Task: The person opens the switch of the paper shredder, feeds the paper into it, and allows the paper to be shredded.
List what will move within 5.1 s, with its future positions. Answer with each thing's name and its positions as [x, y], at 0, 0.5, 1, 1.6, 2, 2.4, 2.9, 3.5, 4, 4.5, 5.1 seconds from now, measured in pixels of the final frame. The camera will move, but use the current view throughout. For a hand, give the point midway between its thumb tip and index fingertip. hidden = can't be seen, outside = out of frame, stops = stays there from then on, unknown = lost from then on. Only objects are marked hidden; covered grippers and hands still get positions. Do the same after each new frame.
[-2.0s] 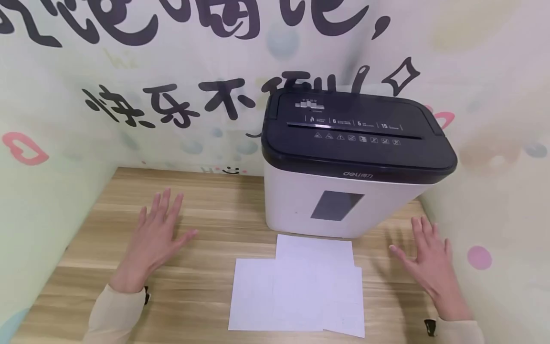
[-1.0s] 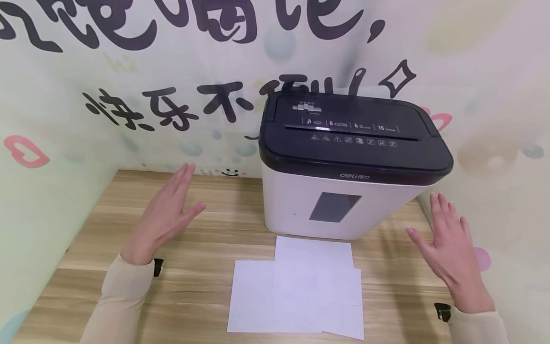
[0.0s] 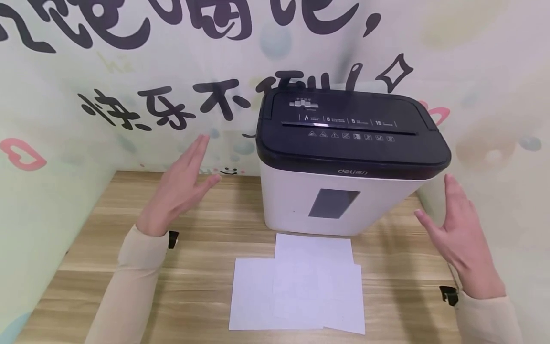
right hand: [432, 193] [438, 187] [444, 182] [441, 177] [445, 173] [447, 166] [445, 160] [437, 152] [430, 143] [428, 140] [422, 133]

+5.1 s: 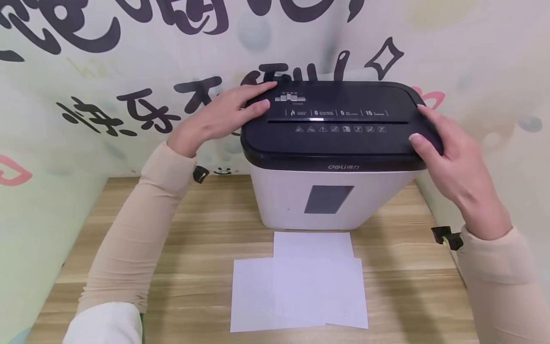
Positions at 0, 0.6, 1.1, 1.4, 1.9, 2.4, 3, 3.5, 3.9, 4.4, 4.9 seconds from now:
left hand: [272, 93] [275, 92] [278, 93] [283, 97] [283, 102] [283, 99] [285, 99] [278, 101] [268, 103] [261, 110] [245, 115]
right hand: [415, 121] [415, 122] [413, 122] [415, 122] [415, 122] [414, 122] [413, 123] [416, 123] [417, 123] [425, 128] [430, 135]

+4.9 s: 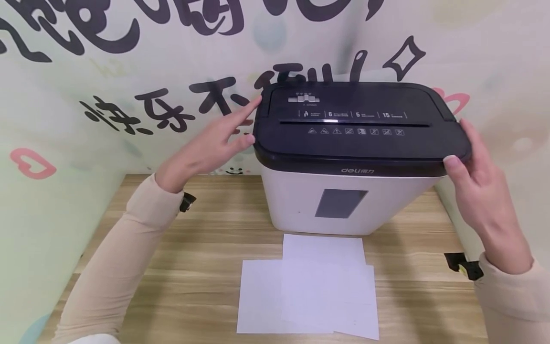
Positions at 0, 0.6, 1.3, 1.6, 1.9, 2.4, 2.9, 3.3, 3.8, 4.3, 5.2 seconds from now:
left hand: [257, 115] [248, 135] [240, 154] [240, 165] [239, 178] [241, 196] [250, 215] [261, 228] [273, 242] [285, 250] [288, 258]
right hand: [454, 139] [434, 163] [427, 180] [419, 191] [412, 198] [402, 207] [393, 223] [386, 232] [372, 247] [363, 255] [356, 263]

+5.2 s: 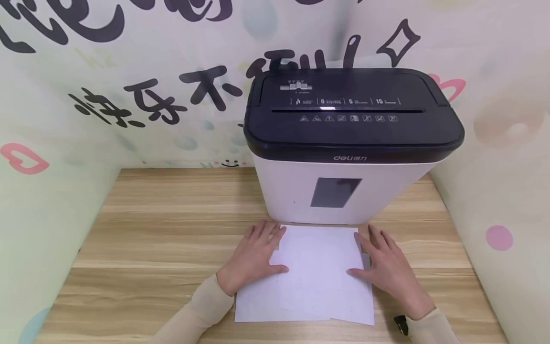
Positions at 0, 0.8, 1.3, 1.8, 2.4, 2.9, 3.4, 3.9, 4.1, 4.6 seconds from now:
white paper sheet: [320, 256] [320, 253] [320, 253] [320, 252] [319, 249] [316, 251] [316, 244] [318, 241] [317, 244] [320, 237]
left hand: [285, 248] [287, 250] [288, 245] [288, 244] [285, 240] [284, 239] [279, 240] [277, 240] [275, 240] [268, 236]

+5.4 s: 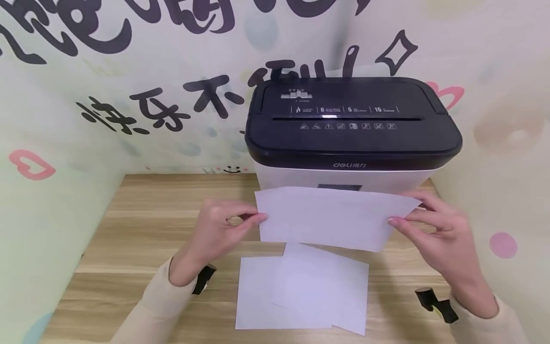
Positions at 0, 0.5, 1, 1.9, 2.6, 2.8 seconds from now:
white paper sheet: [328, 218] [336, 205] [341, 181] [353, 140] [357, 108] hidden
left hand: [265, 219] [265, 209] [259, 185] [264, 145] [263, 121] unknown
right hand: [390, 222] [404, 210] [415, 184] [441, 145] [450, 111] unknown

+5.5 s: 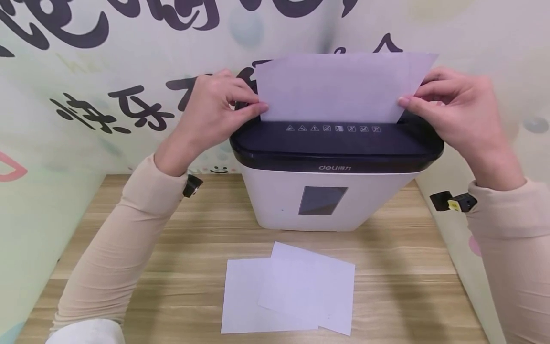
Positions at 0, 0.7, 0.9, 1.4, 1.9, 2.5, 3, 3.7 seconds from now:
white paper sheet: [334, 102] [334, 108] [332, 111] [328, 116] hidden hidden hidden hidden
left hand: [265, 108] [264, 116] [264, 117] [263, 115] [266, 101] [248, 102] [229, 112] [217, 130]
right hand: [401, 103] [392, 117] [391, 118] [390, 118] [393, 104] [412, 105] [433, 111] [440, 133]

